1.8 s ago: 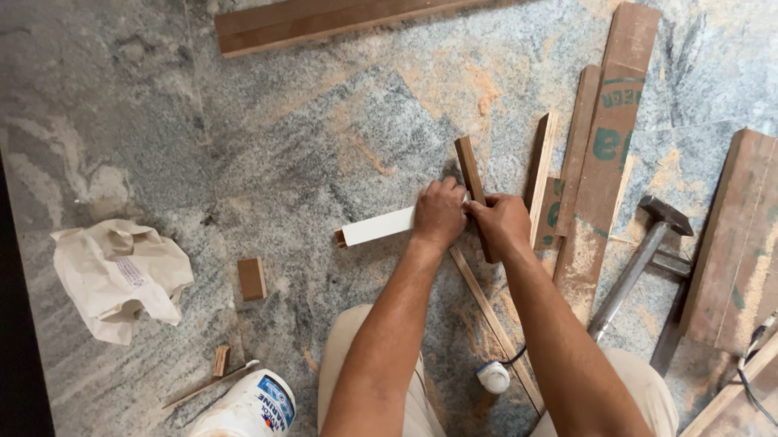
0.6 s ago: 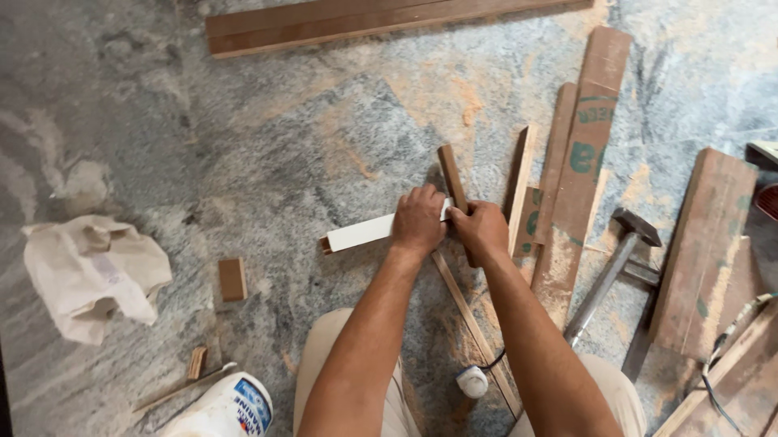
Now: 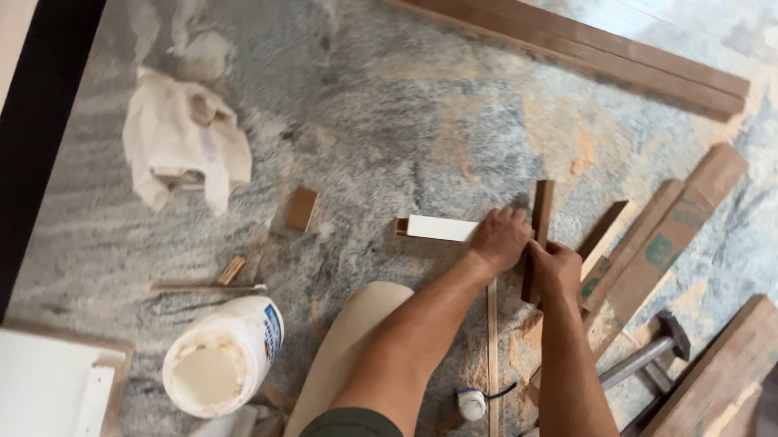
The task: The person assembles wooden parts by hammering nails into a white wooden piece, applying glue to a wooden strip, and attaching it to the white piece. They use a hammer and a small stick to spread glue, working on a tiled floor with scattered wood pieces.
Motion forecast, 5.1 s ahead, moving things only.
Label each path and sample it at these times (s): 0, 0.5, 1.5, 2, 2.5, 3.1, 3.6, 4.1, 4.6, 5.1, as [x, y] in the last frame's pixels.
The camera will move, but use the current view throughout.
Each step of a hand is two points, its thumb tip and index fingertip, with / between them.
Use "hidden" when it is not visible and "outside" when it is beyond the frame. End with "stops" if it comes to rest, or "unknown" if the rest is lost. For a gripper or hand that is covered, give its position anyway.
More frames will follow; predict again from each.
white-faced plywood strip: [464, 232] [472, 234] [449, 223] [599, 219] [473, 187] [351, 273] outside [158, 409] [170, 366] [186, 338]
brown layered plywood block: [461, 237] [468, 239] [433, 220] [613, 208] [470, 189] [433, 172] stops
flat brown wooden strip: [537, 240] [576, 192] [591, 353] [632, 335] [583, 283] stops
thin wooden glue stick: [209, 289] [209, 289] [209, 289] [209, 289] [209, 289] [209, 289] [209, 289] [209, 289] [209, 289] [201, 251]
left hand: [519, 231]/[515, 232] [520, 237]/[519, 235] [463, 237]/[458, 213] [584, 239]/[589, 205] [486, 186]/[480, 188] [520, 236]/[503, 225] outside [154, 380]/[166, 392] [193, 344]/[170, 359] [196, 322]/[175, 327]
right hand: [532, 241]/[538, 248] [568, 212]/[566, 210] [597, 337]/[619, 338] [587, 324]/[600, 307] [553, 351]/[576, 335] outside [590, 383]/[591, 390] [480, 334]/[492, 316] [354, 322]/[356, 309] [219, 244]/[225, 231]

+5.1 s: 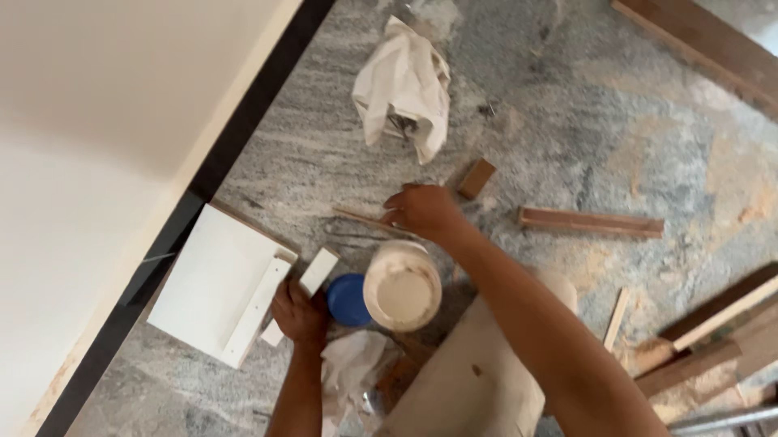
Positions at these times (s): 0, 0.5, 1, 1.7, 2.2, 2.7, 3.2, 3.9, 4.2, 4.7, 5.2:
white-faced plywood strip: [300, 295] [301, 294] [296, 289] [260, 347] [265, 342] [313, 337] [380, 342] [396, 406] [394, 382] [385, 360] [376, 345]
thin wooden glue stick: [377, 223] [460, 245] [424, 251] [429, 240] [476, 217] [527, 227] [555, 223] [534, 241] [480, 302] [472, 357] [479, 364]
left hand: [313, 284]/[295, 280] [315, 281]/[294, 275] [313, 276]/[291, 265] [232, 341]/[258, 320] [242, 335]/[271, 311] [283, 320]/[322, 324] [377, 357]/[350, 291] [371, 376]/[423, 381] [367, 354]/[411, 356] [343, 338]/[396, 334] [336, 318]/[391, 321]
right hand: [388, 223]/[391, 214] [449, 231]/[459, 233] [414, 293]/[410, 287] [412, 303]/[411, 289] [505, 267]/[500, 254] [587, 318]/[567, 297] [630, 340]/[608, 324] [585, 400]/[581, 365] outside outside outside

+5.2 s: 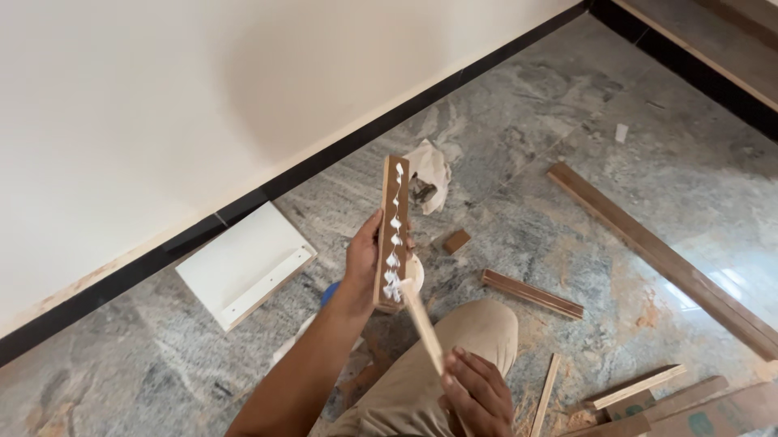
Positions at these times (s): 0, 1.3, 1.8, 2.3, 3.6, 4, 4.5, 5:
white-faced plywood strip: [393, 233] [414, 275] [414, 271] [413, 271] [335, 234] [349, 258] [306, 258] [307, 264]
thin wooden glue stick: [432, 346] [478, 266] [455, 296] [451, 296] [468, 282] [465, 270] [394, 276] [389, 274]
left hand: [380, 208]/[405, 218] [409, 247]/[431, 254] [408, 243]/[426, 254] [406, 242]/[424, 251] [326, 213]/[351, 215] [334, 240]/[353, 246] [292, 243]/[314, 242] [292, 245]/[313, 249]
right hand: [440, 388]/[445, 373] [472, 295]/[476, 278] [445, 333]/[449, 310] [449, 338]/[453, 317] [509, 314]/[495, 296] [498, 311]/[487, 288] [396, 326]/[393, 287] [380, 348]/[392, 272]

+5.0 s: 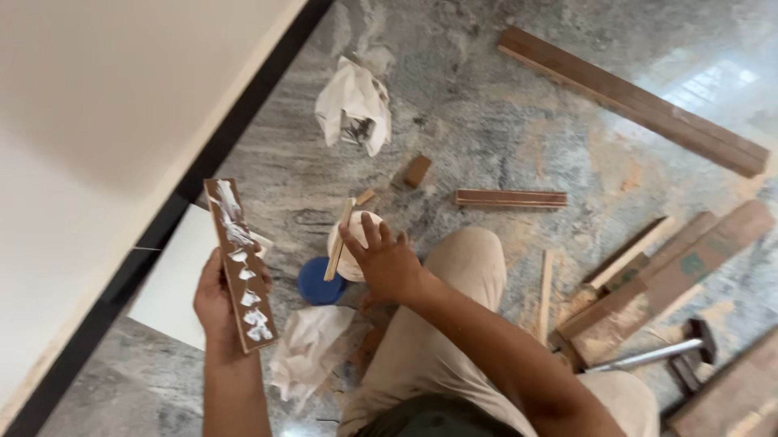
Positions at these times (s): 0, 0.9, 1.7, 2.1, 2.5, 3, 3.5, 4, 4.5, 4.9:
white-faced plywood strip: [239, 265] [379, 234] [437, 243] [549, 241] [636, 292] [642, 305] [617, 339] [661, 370] [676, 395] [627, 400]
thin wooden glue stick: [339, 239] [311, 207] [311, 207] [315, 201] [299, 198] [363, 258] [403, 226] [452, 188] [752, 215] outside
white plastic glue tub: [359, 246] [359, 246] [359, 246] [359, 246] [359, 246] [382, 256] [387, 261] [468, 218] [751, 242] outside
left hand: [209, 252]/[240, 244] [362, 226]/[380, 198] [418, 235]/[436, 200] [319, 178]/[310, 167] [305, 200]/[300, 199] [383, 276]/[353, 239] [423, 269]/[402, 192] [510, 243]/[518, 137] [753, 274]/outside outside
right hand: [362, 308]/[347, 225] [471, 264]/[415, 238] [468, 283]/[417, 296] [556, 294]/[502, 266] [632, 338]/[588, 301] [640, 359]/[597, 328] [613, 388]/[583, 369] [652, 408]/[622, 384] [674, 426]/[646, 393] [626, 424]/[601, 395]

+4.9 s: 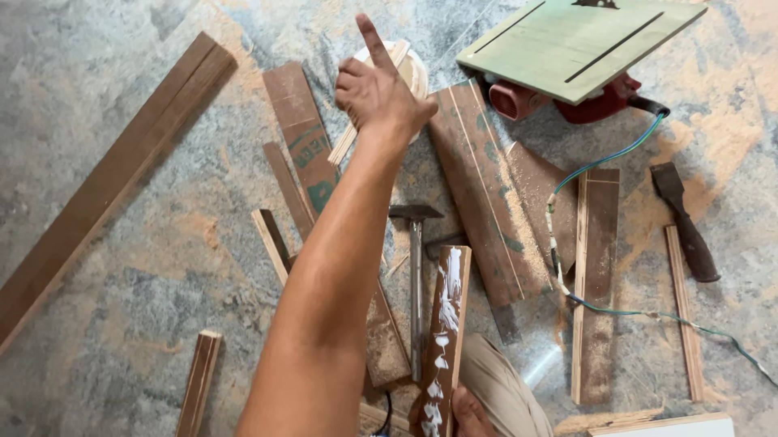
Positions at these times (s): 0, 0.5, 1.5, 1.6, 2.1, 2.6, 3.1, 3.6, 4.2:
white-faced plywood strip: [445, 346] [419, 362] outside outside [182, 433] [191, 428] [187, 435] [184, 416] [190, 411]
brown layered plywood block: [198, 386] [198, 386] [198, 386] [198, 386] [198, 427] [205, 424] [200, 425] [198, 404] [202, 404]
thin wooden glue stick: [368, 102] [367, 140] stops
white plastic glue tub: [391, 87] [390, 129] stops
left hand: [428, 105]/[349, 25] [307, 286]/[231, 259] outside outside outside outside outside [222, 370]/[179, 357] [224, 360]/[200, 354]
right hand: [461, 390]/[431, 378] [440, 405]/[404, 412] outside outside [205, 395]/[179, 394] [208, 383]/[193, 383] [228, 380]/[183, 366] [303, 418]/[301, 398] [296, 403]/[297, 378]

